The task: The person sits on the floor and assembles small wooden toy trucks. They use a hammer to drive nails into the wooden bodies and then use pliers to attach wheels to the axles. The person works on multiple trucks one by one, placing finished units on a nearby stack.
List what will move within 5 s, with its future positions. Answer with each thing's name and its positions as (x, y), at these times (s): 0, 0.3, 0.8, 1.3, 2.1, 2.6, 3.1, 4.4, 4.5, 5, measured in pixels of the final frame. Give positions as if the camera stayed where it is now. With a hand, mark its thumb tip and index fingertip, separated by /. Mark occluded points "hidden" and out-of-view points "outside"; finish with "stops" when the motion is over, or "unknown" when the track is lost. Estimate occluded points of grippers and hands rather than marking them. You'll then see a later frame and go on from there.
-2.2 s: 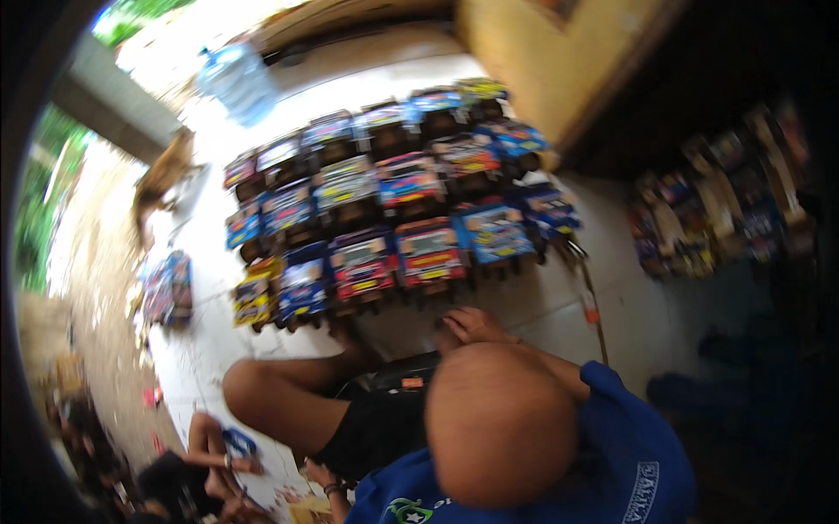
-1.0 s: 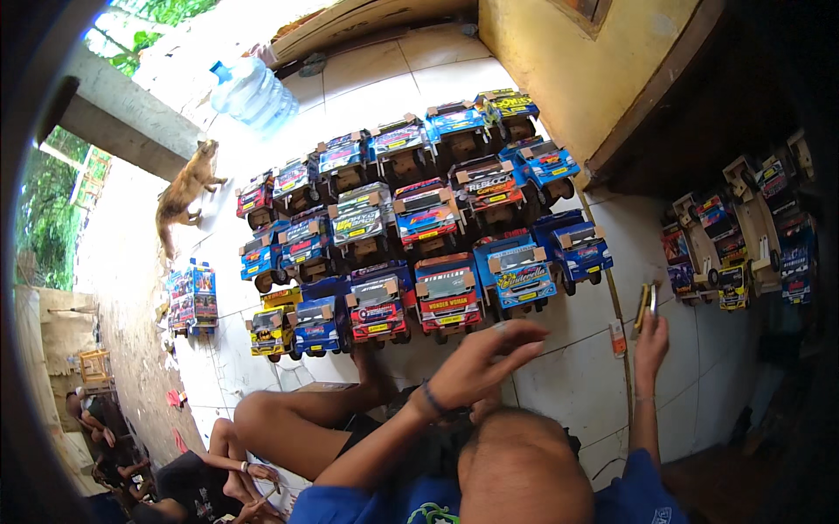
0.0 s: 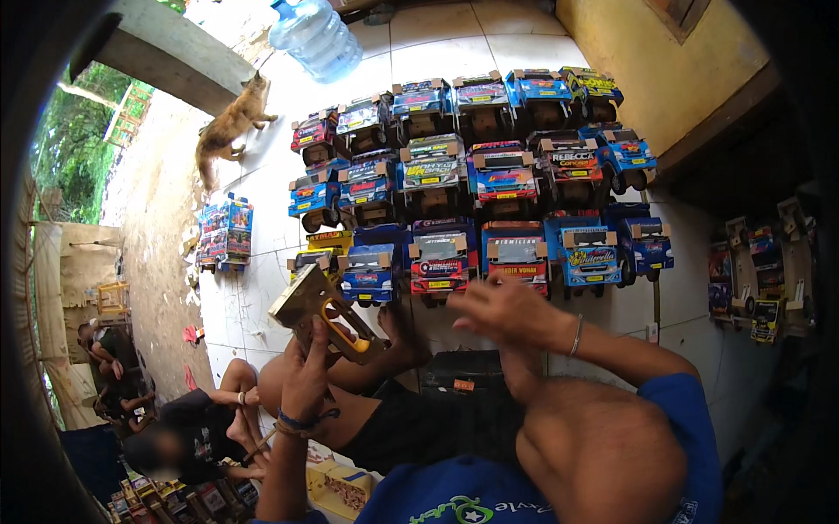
metal staple gun: (328, 318) (383, 308) (411, 290) (415, 277) (423, 280) (438, 268) (385, 283) (400, 273) (398, 273) (362, 286)
left hand: (324, 320)/(336, 316) (399, 318)/(393, 320) (429, 301)/(402, 298) (428, 293)/(407, 281) (448, 288)/(421, 291) (454, 284)/(422, 285) (395, 297)/(374, 286) (399, 289)/(378, 277) (396, 288)/(378, 274) (361, 301)/(346, 288)
right hand: (459, 338)/(450, 300) (460, 303)/(469, 230) (457, 302)/(467, 240) (455, 300)/(466, 240) (455, 298)/(464, 242) (462, 293)/(467, 237) (434, 305)/(427, 231) (425, 297)/(418, 239) (426, 296)/(418, 238) (397, 301)/(384, 245)

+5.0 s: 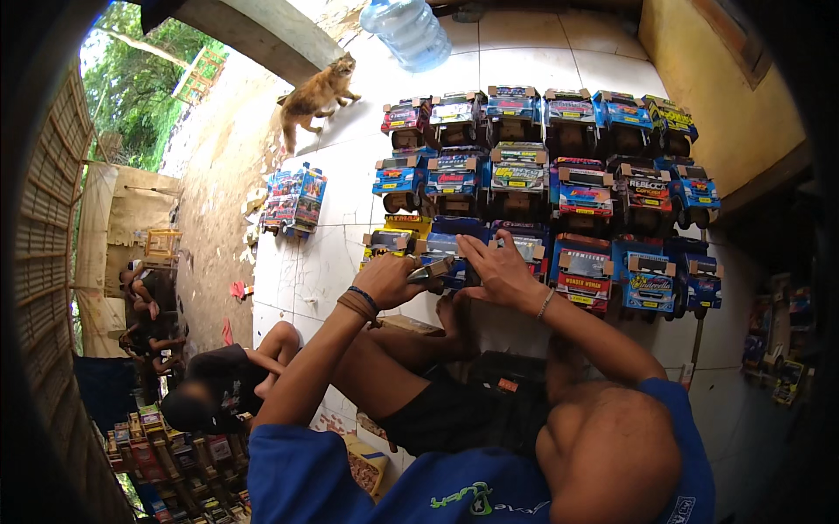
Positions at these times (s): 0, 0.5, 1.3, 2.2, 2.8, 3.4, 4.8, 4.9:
metal staple gun: (431, 272) (433, 271) (398, 269) (404, 261) (408, 262) (382, 259) (347, 259) (347, 263)
left hand: (432, 285)/(418, 271) (437, 285)/(417, 275) (399, 276)/(384, 267) (400, 276)/(386, 265) (401, 273)/(387, 260) (377, 271)/(361, 264) (350, 273)/(330, 267) (349, 274)/(328, 269)
right hand: (465, 292)/(462, 236) (462, 291)/(465, 239) (442, 294)/(439, 234) (429, 286)/(427, 236) (429, 287)/(426, 235) (407, 278)/(405, 231) (387, 287)/(384, 226) (380, 288)/(373, 229)

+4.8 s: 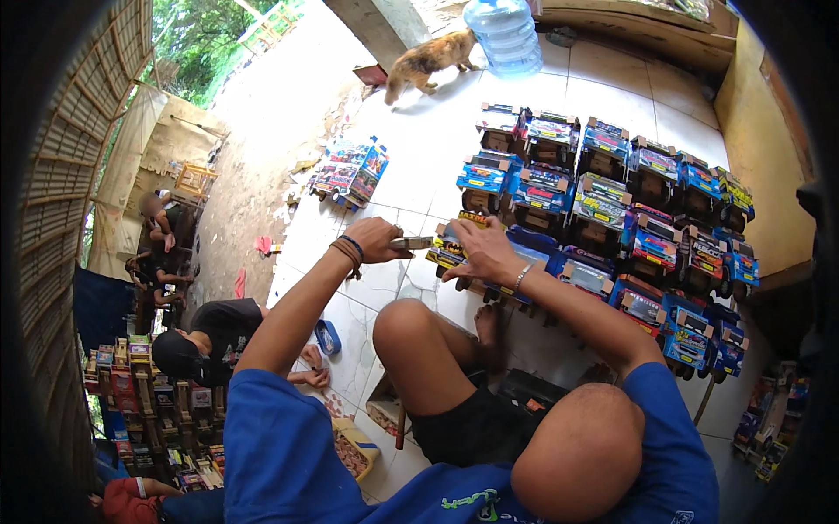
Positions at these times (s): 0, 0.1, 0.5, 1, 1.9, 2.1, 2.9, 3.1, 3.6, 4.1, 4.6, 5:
metal staple gun: (410, 244) (409, 247) (417, 238) (414, 238) (404, 225) (466, 257) (591, 312) (597, 310) (595, 310) (593, 313) stops
left hand: (412, 258)/(389, 246) (410, 259)/(386, 248) (422, 252)/(397, 241) (419, 253)/(396, 241) (407, 241)/(387, 234) (458, 274)/(443, 258) (584, 323)/(576, 302) (589, 321)/(579, 301) (590, 322)/(577, 300) (590, 323)/(579, 301) (592, 323)/(569, 300) (588, 320)/(566, 296)
right hand: (446, 282)/(457, 220) (438, 281)/(445, 220) (434, 277)/(444, 222) (433, 276)/(443, 224) (513, 252)/(520, 220) (573, 288)/(579, 257) (621, 349)/(650, 293) (610, 350)/(637, 293) (604, 345)/(626, 292) stops

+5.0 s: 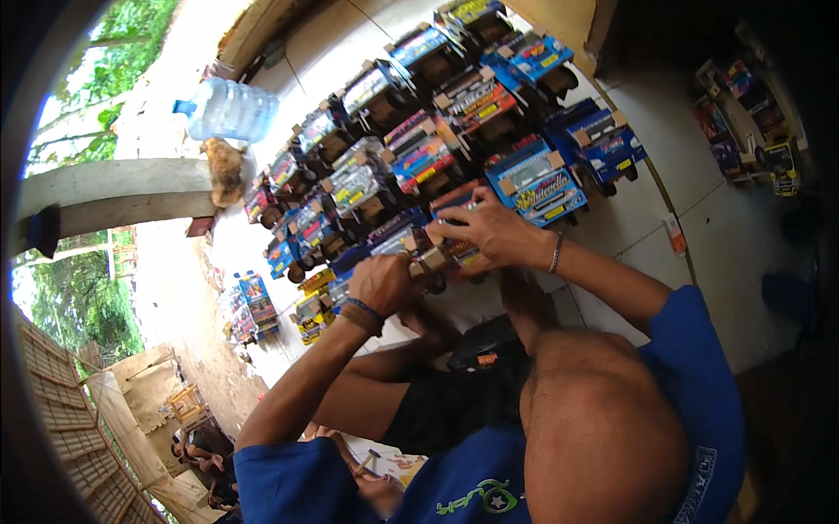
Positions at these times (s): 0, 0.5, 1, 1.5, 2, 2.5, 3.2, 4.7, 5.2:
metal staple gun: (426, 266) (439, 269) (461, 243) (461, 237) (461, 221) (487, 211) (487, 215) (523, 176) (517, 173)
left hand: (432, 278)/(400, 278) (436, 284)/(418, 276) (467, 261)/(439, 256) (475, 256)/(447, 254) (474, 244)/(444, 243) (491, 233)/(471, 200) (492, 233)/(471, 213) (532, 197)/(504, 195) (533, 196)/(503, 198)
right hand: (460, 281)/(433, 229) (499, 269)/(484, 200) (496, 267)/(486, 203) (499, 261)/(484, 204) (499, 251)/(481, 199) (537, 241)/(505, 165) (533, 250)/(499, 181) (561, 218)/(542, 153) (557, 217)/(540, 155)

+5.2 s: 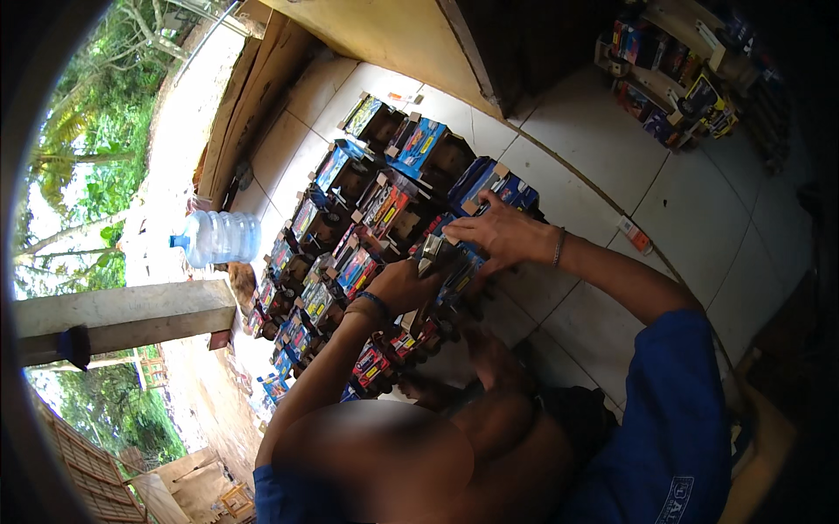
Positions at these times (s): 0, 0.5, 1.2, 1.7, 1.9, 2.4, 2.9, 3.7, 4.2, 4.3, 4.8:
metal staple gun: (430, 257) (430, 263) (440, 240) (455, 226) (467, 218) (450, 218) (452, 211) (444, 194) (478, 174) (480, 173) (485, 176)
left hand: (445, 274)/(429, 280) (447, 279)/(432, 281) (458, 261)/(432, 266) (461, 250)/(440, 237) (466, 235)/(451, 219) (461, 237)/(444, 223) (465, 233)/(434, 226) (462, 220)/(440, 207) (491, 203)/(468, 189) (495, 203)/(470, 193) (507, 194)/(476, 192)
right hand: (481, 280)/(449, 232) (479, 277)/(447, 231) (486, 258)/(449, 221) (514, 245)/(463, 183) (509, 245)/(464, 189) (501, 250)/(460, 199) (498, 249)/(461, 205) (529, 223)/(485, 157) (526, 219)/(491, 168) stops

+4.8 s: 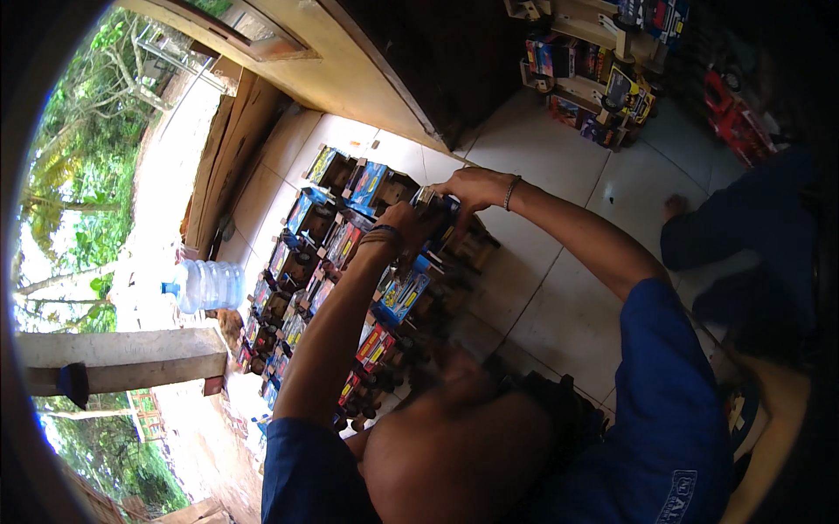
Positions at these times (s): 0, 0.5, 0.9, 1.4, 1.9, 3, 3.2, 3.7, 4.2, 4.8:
metal staple gun: (426, 204) (441, 204) (394, 213) (288, 348) (261, 416) (265, 407) (264, 406) (267, 404) (262, 408) (272, 395)
left hand: (445, 217)/(422, 220) (447, 214)/(428, 220) (412, 234)/(388, 237) (296, 354)/(294, 352) (264, 409)/(268, 421) (274, 410)/(270, 415) (274, 410)/(269, 415) (276, 408)/(270, 415) (270, 413)/(264, 420) (276, 403)/(271, 404)
right hand: (463, 238)/(433, 200) (473, 220)/(441, 191) (481, 225)/(446, 167) (438, 221)/(409, 187) (316, 322)/(300, 316) (290, 408)/(274, 384) (290, 408)/(273, 385) (290, 409)/(274, 387) (291, 408)/(267, 376) (295, 396)/(275, 365)

